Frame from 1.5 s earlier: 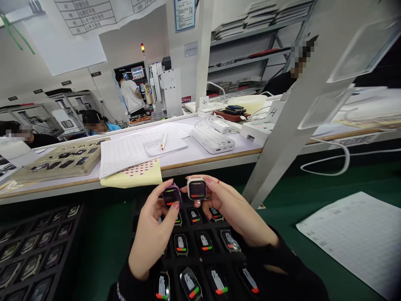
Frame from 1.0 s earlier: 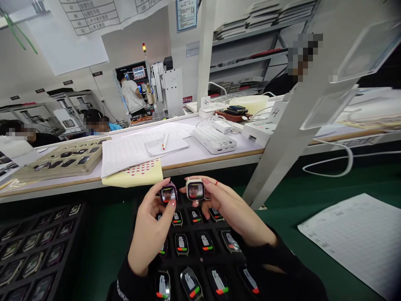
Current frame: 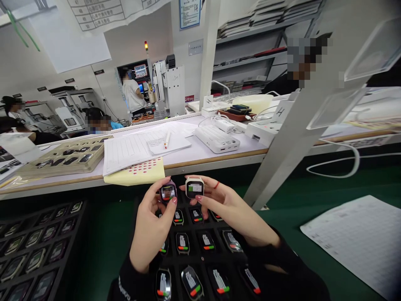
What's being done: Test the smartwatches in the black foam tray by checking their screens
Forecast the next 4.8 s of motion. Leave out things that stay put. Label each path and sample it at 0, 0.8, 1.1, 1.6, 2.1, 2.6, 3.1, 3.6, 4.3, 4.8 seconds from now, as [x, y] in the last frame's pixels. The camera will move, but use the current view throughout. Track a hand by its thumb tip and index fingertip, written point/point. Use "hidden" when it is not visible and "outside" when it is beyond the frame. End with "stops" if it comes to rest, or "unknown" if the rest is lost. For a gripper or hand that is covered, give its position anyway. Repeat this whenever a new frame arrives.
purple smartwatch: [168, 192] [169, 194] [167, 196] [158, 194] [129, 207] [146, 201] stops
pale pink smartwatch: [195, 188] [194, 190] [193, 191] [192, 189] [179, 208] [176, 195] [175, 198] [174, 201] hidden hidden
black foam tray with yellow label: [206, 240] [206, 240] [206, 240] [206, 240] [206, 240] [206, 240] [206, 240] [206, 240] [181, 241] [182, 241]
left hand: [175, 198]/[167, 179] [178, 199]/[170, 178] [172, 195]/[170, 182] [167, 202]/[161, 180] [136, 217]/[137, 193] [149, 205]/[146, 195] [147, 204]/[143, 193] [138, 200]/[139, 197] [135, 200]/[134, 199] [132, 198]/[131, 198]
right hand: [193, 193]/[185, 177] [193, 190]/[183, 179] [189, 195]/[182, 182] [189, 200]/[188, 171] [172, 218]/[173, 195] [172, 198]/[173, 193] [170, 194]/[172, 191] [167, 192]/[170, 188] [156, 196]/[159, 194] [154, 196]/[157, 196]

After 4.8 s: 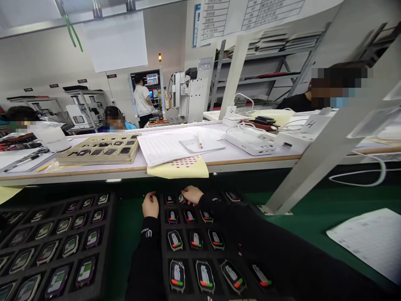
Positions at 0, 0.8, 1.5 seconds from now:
purple smartwatch: [182, 198] [204, 197] [247, 194]
right hand: [179, 193]/[181, 194] [206, 184]/[195, 186] [244, 186]/[227, 185]

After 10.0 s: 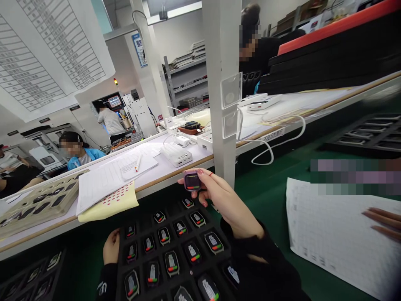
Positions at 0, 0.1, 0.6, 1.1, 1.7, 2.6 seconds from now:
purple smartwatch: [192, 180] [193, 179] [193, 179] [187, 180] [185, 184] [185, 183]
right hand: [196, 169]/[185, 174] [197, 168]/[186, 173] [197, 167]/[184, 169] [187, 187]/[178, 169] [184, 184]/[175, 172] [184, 192]/[175, 171]

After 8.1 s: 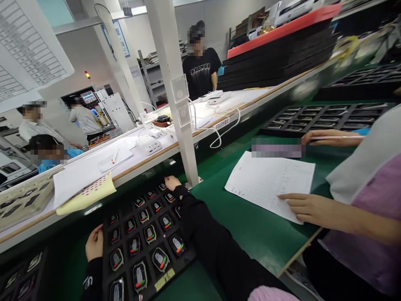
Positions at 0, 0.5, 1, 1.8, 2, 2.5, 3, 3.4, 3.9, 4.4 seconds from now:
black foam tray with yellow label: [148, 228] [150, 233] [150, 233] [156, 235] [157, 234] [149, 221] stops
left hand: [102, 228]/[102, 227] [102, 229]/[104, 231] [104, 228]/[105, 231] [105, 258]/[108, 254] [103, 258]/[107, 252] [110, 293]/[104, 256] [117, 261]/[105, 241] [119, 272]/[104, 243] [118, 269]/[102, 244] [116, 271]/[103, 243]
right hand: [161, 179]/[163, 176] [168, 185]/[169, 182] [175, 184]/[171, 184] [180, 192]/[178, 191] [185, 190]/[183, 190] [159, 269]/[139, 264] [148, 256]/[133, 246] [145, 271]/[132, 245] [147, 265]/[135, 238] [148, 276]/[133, 245]

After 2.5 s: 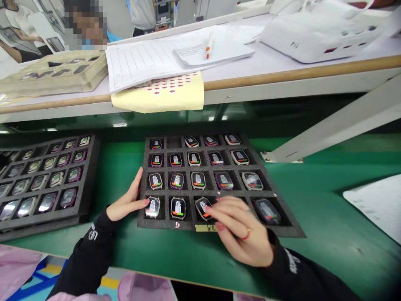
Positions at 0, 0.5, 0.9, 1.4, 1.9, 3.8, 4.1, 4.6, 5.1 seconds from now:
left hand: [148, 200]/[142, 167] [156, 179]/[145, 155] [156, 188]/[144, 157] [156, 186]/[143, 156] [153, 185]/[144, 156] unknown
right hand: [220, 221]/[208, 210] [197, 196]/[189, 180] [190, 206]/[189, 179] [193, 202]/[197, 175] [191, 211]/[192, 181] [203, 205]/[194, 183] [206, 206]/[197, 184] [201, 205]/[193, 184] [190, 210]/[183, 188]

